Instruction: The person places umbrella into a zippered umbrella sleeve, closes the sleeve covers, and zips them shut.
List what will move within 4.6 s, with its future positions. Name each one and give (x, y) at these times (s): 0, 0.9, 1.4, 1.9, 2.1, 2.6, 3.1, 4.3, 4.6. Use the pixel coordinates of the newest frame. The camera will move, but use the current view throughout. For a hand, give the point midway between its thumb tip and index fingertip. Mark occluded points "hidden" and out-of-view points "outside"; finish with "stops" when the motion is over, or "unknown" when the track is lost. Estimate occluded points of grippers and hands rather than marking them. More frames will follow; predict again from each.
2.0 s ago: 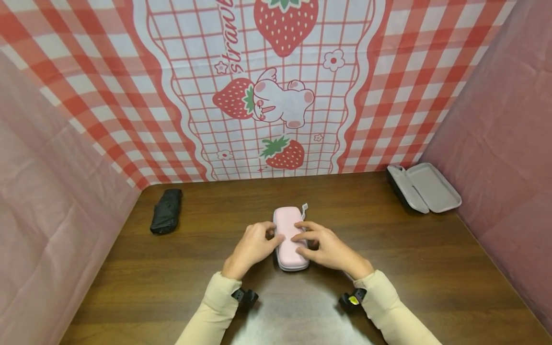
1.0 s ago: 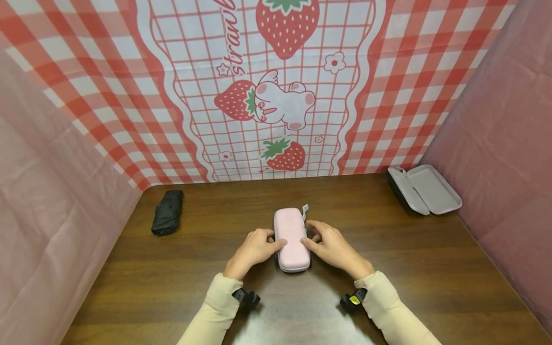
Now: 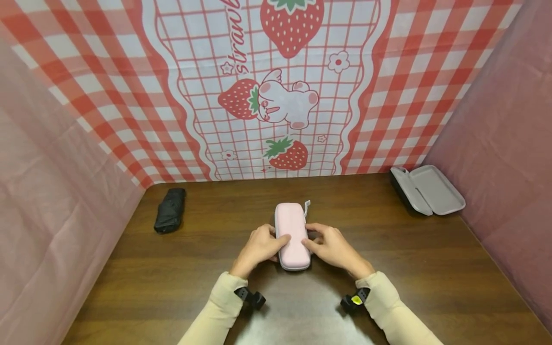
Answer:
left hand: (290, 237) (296, 224) (296, 227) (297, 228) (297, 229) (295, 229) stops
right hand: (308, 234) (312, 222) (315, 220) (316, 220) (316, 218) (315, 221) (316, 222) (315, 225) (316, 227)

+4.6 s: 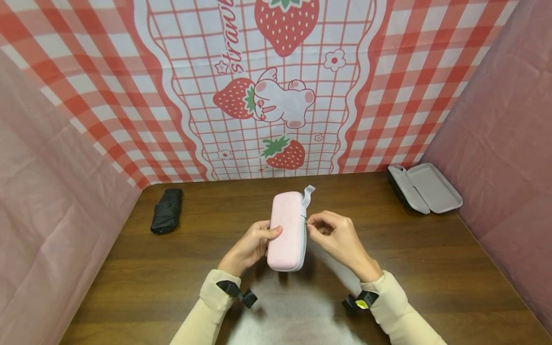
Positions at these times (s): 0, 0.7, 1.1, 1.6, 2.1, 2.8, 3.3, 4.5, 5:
pink zippered umbrella case: (287, 231) (285, 230) (284, 229) (284, 228) (283, 228) (283, 227) (283, 225) (280, 222) (279, 220)
left hand: (290, 228) (288, 226) (288, 225) (287, 225) (287, 224) (286, 222) (285, 221) (282, 217) (281, 216)
right hand: (312, 227) (311, 229) (310, 230) (311, 231) (310, 232) (310, 232) (310, 232) (308, 236) (307, 237)

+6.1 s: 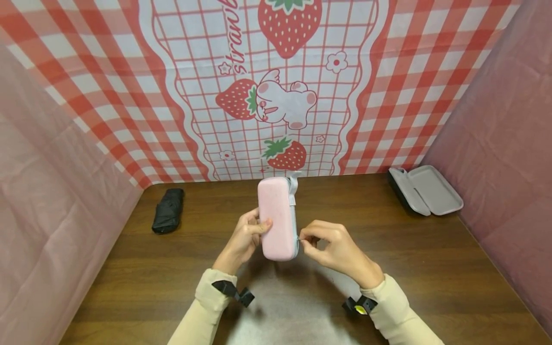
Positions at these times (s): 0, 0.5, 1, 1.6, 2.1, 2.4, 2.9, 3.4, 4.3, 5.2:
pink zippered umbrella case: (278, 218) (278, 218) (274, 216) (273, 215) (273, 215) (272, 215) (272, 214) (267, 210) (278, 214) (283, 222)
left hand: (280, 213) (280, 213) (276, 211) (275, 211) (275, 210) (275, 210) (273, 210) (269, 206) (280, 211) (257, 200)
right hand: (307, 240) (307, 241) (305, 245) (303, 247) (302, 251) (301, 253) (296, 258) (296, 251) (297, 239) (310, 230)

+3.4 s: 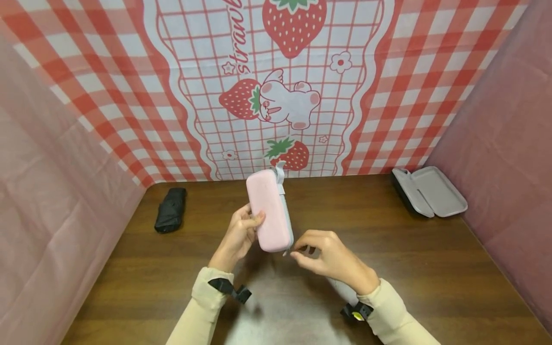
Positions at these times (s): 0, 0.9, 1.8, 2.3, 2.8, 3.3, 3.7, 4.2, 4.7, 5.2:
pink zippered umbrella case: (270, 211) (281, 214) (285, 222) (282, 246) (281, 250) (277, 251) stops
left hand: (272, 206) (283, 212) (260, 200) (286, 222) (295, 244) (292, 244) (292, 245) (292, 246) (290, 243) (290, 242)
right hand: (298, 252) (299, 239) (313, 231) (305, 236) (303, 240) (305, 233) (309, 233) (311, 233) stops

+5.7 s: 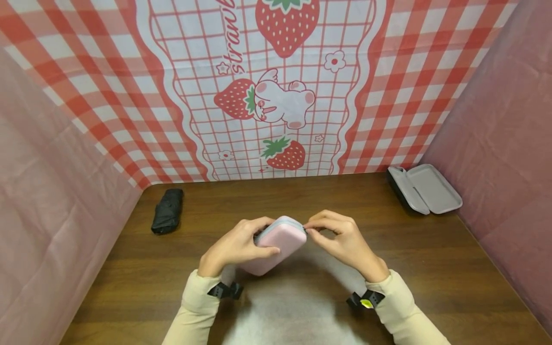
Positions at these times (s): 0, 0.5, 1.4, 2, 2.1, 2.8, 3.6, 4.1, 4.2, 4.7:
pink zippered umbrella case: (273, 245) (273, 243) (283, 251) (285, 258) (285, 260) (282, 257) (279, 254) stops

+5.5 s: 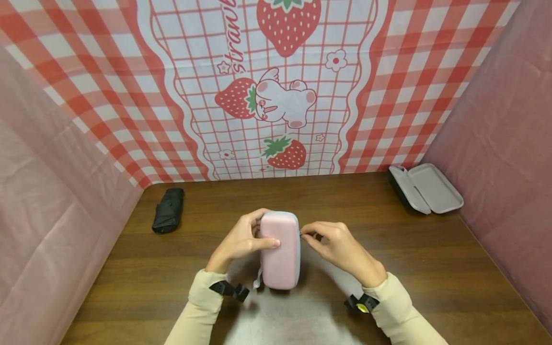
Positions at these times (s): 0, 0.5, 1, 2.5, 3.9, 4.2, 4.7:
pink zippered umbrella case: (280, 250) (280, 250) (279, 248) (277, 244) (272, 230) stops
left hand: (284, 230) (284, 230) (282, 229) (279, 223) (267, 208) stops

